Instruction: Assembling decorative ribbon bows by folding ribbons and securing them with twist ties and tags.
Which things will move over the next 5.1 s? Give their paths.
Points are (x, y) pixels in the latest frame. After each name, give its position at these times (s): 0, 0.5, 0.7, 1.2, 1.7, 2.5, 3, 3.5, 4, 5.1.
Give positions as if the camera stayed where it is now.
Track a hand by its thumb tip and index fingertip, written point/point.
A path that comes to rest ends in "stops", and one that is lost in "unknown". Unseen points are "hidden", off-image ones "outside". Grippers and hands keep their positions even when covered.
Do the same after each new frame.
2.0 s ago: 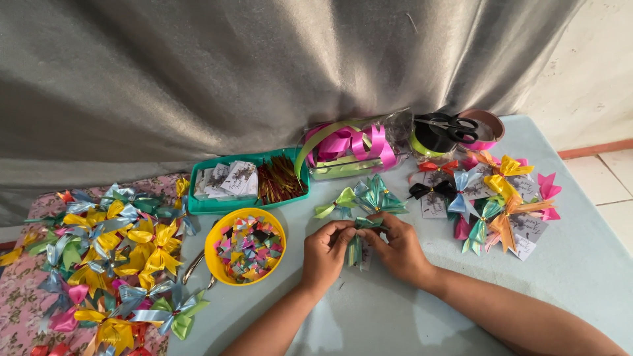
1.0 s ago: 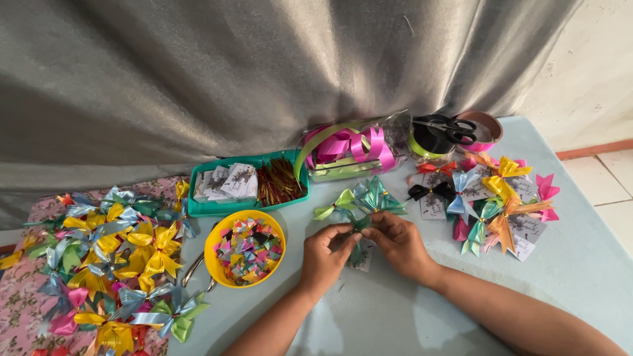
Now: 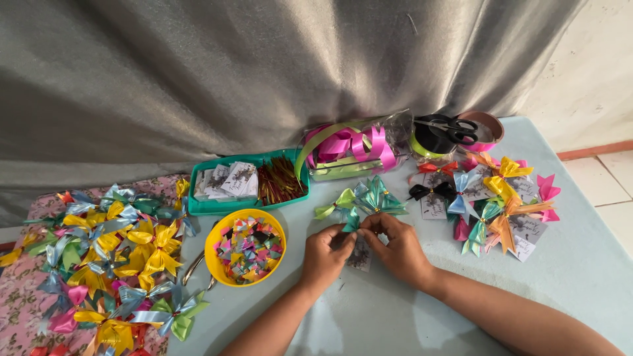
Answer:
teal ribbon bow: (352, 229) (350, 233) (352, 234) (355, 235) (356, 233) (363, 239) (366, 247) (363, 262) (361, 256) (353, 237)
left hand: (356, 235)/(358, 232) (361, 234)/(356, 243) (358, 237)/(348, 248) (358, 236)/(357, 241) (356, 233)/(351, 234) (359, 238)/(353, 238) (362, 247)/(360, 244) (365, 261)/(370, 254) (369, 251)/(371, 248) (352, 237)/(353, 228)
right hand: (363, 232)/(364, 228) (361, 233)/(360, 233) (362, 231)/(360, 230) (362, 231)/(363, 229) (368, 232)/(367, 226) (384, 238)/(362, 226) (368, 238)/(364, 238) (369, 238)/(363, 240) (366, 235)/(359, 223) (366, 250)/(358, 246)

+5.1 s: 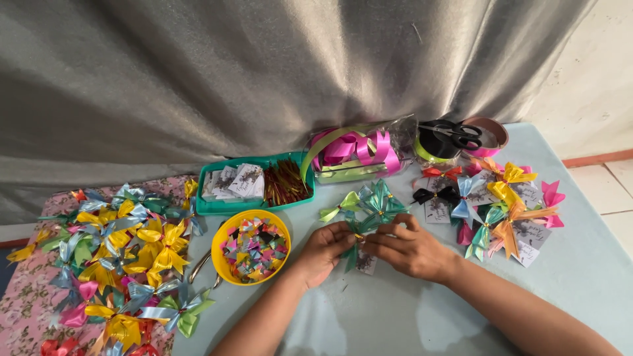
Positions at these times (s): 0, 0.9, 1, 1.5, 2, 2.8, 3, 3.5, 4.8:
teal ribbon bow: (357, 237) (353, 230) (353, 230) (349, 225) (341, 218) (337, 217) (338, 216) (342, 220) (341, 223)
printed white paper tag: (367, 263) (367, 263) (367, 263) (367, 263) (367, 254) (369, 217) (369, 212) (366, 222) (368, 221)
gold twist tie: (359, 237) (359, 229) (359, 228) (355, 224) (345, 217) (342, 215) (343, 215) (348, 220) (348, 221)
left hand: (356, 238)/(357, 228) (356, 227)/(352, 224) (357, 227)/(353, 224) (348, 225)/(346, 221) (340, 219)/(339, 214) (333, 217)/(332, 212) (334, 218)/(333, 213) (339, 219)/(337, 213) (338, 221)/(339, 215)
right hand: (371, 250)/(362, 246) (372, 230)/(367, 228) (372, 231)/(369, 225) (371, 235)/(371, 222) (367, 271)/(370, 238) (391, 219)/(376, 216) (386, 217)/(377, 211) (374, 227)/(369, 221) (371, 232)/(371, 214)

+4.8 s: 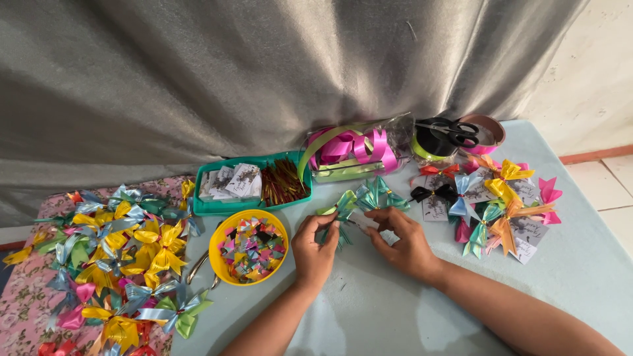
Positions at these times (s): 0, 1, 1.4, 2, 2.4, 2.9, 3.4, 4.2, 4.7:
teal ribbon bow: (338, 223) (345, 227) (349, 228) (352, 229) (355, 232) (359, 240) (360, 248) (358, 242) (359, 237)
printed white paper tag: (364, 222) (363, 230) (365, 232) (367, 233) (366, 238) (372, 254) (370, 260) (370, 255) (374, 251)
gold twist tie: (345, 222) (347, 225) (352, 229) (353, 229) hidden hidden hidden hidden (357, 233)
left hand: (335, 221)/(336, 215) (342, 222)/(339, 217) (349, 228)/(346, 220) (350, 228)/(347, 221) (353, 231)/(352, 223) (358, 239)/(357, 232) (360, 248)/(348, 234) (357, 239)/(352, 232) (356, 232)/(356, 230)
right hand: (368, 232)/(368, 214) (369, 238)/(362, 221) (368, 234)/(360, 226) (368, 235)/(366, 221) (367, 233)/(362, 233) (377, 208)/(358, 222) (368, 229)/(355, 237) (364, 245)/(360, 227) (364, 236)/(362, 224)

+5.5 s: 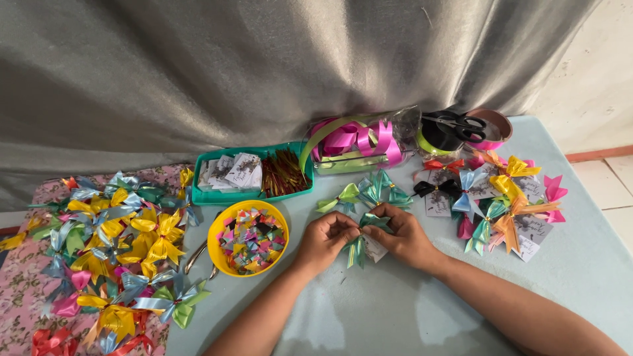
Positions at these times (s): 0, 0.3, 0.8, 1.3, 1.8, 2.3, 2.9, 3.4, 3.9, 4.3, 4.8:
teal ribbon bow: (362, 232) (364, 233) (364, 230) (358, 223) (351, 216) (353, 225) (356, 223) (360, 224) (357, 226) stops
printed white paper tag: (376, 248) (378, 251) (379, 242) (374, 215) (354, 201) (358, 210) (344, 210) (341, 215) (344, 218) stops
left hand: (359, 229)/(357, 225) (362, 232)/(358, 228) (362, 235)/(355, 217) (357, 224)/(354, 216) (351, 218)/(345, 214) (357, 222)/(355, 224) (355, 221)/(347, 224) (361, 226)/(358, 221) (363, 231)/(361, 221) (364, 234)/(360, 225) (358, 230)/(353, 221)
right hand: (368, 234)/(368, 223) (369, 232)/(370, 224) (367, 227)/(363, 218) (371, 223)/(377, 201) (378, 225)/(391, 200) (371, 222)/(364, 215) (371, 230)/(365, 225) (368, 230)/(359, 228) (370, 238)/(357, 236) stops

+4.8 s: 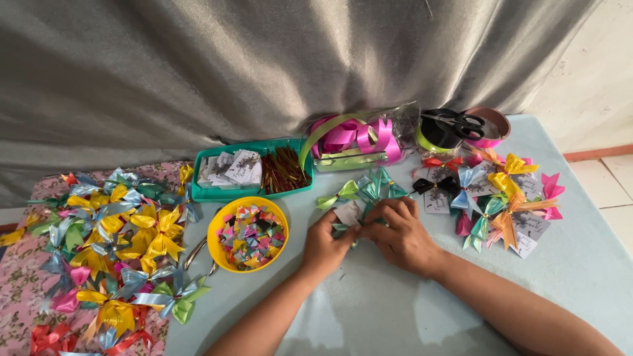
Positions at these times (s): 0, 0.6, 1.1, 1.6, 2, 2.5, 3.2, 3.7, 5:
teal ribbon bow: (356, 224) (357, 215) (356, 217) (357, 215) (356, 216) (356, 218) (358, 217) (356, 222) (367, 217)
right hand: (365, 233)/(358, 232) (366, 228)/(361, 231) (366, 231)/(359, 232) (368, 228)/(360, 225) (364, 226)/(358, 227) (366, 226)/(357, 224) (365, 227)/(360, 225) (365, 226)/(361, 223) (368, 220)/(370, 221)

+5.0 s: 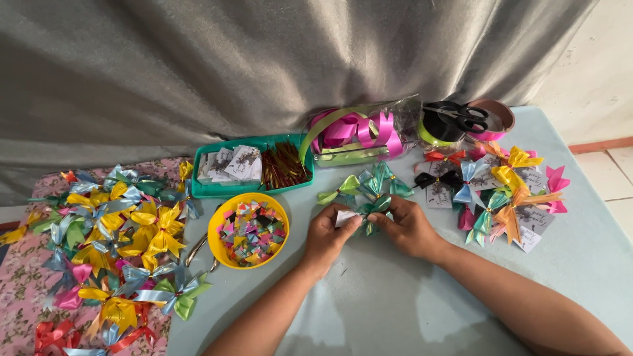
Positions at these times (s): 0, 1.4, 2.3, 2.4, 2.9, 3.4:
teal ribbon bow: (369, 213) (368, 200) (346, 189) (345, 189) (351, 183) (353, 178)
printed white paper tag: (345, 217) (361, 217) (352, 207) (351, 208) (356, 201) (361, 185)
gold twist tie: hidden (369, 200) (347, 187) (346, 187) (352, 180) (353, 175)
left hand: (359, 219)/(353, 216) (355, 216)/(346, 204) (346, 215)/(338, 214) (347, 215)/(340, 213) (347, 216)/(337, 214) (345, 212)/(333, 194)
right hand: (369, 216)/(372, 217) (387, 196)/(400, 175) (366, 227)/(365, 219) (368, 226)/(362, 221) (375, 217)/(368, 210) (376, 209)/(375, 194)

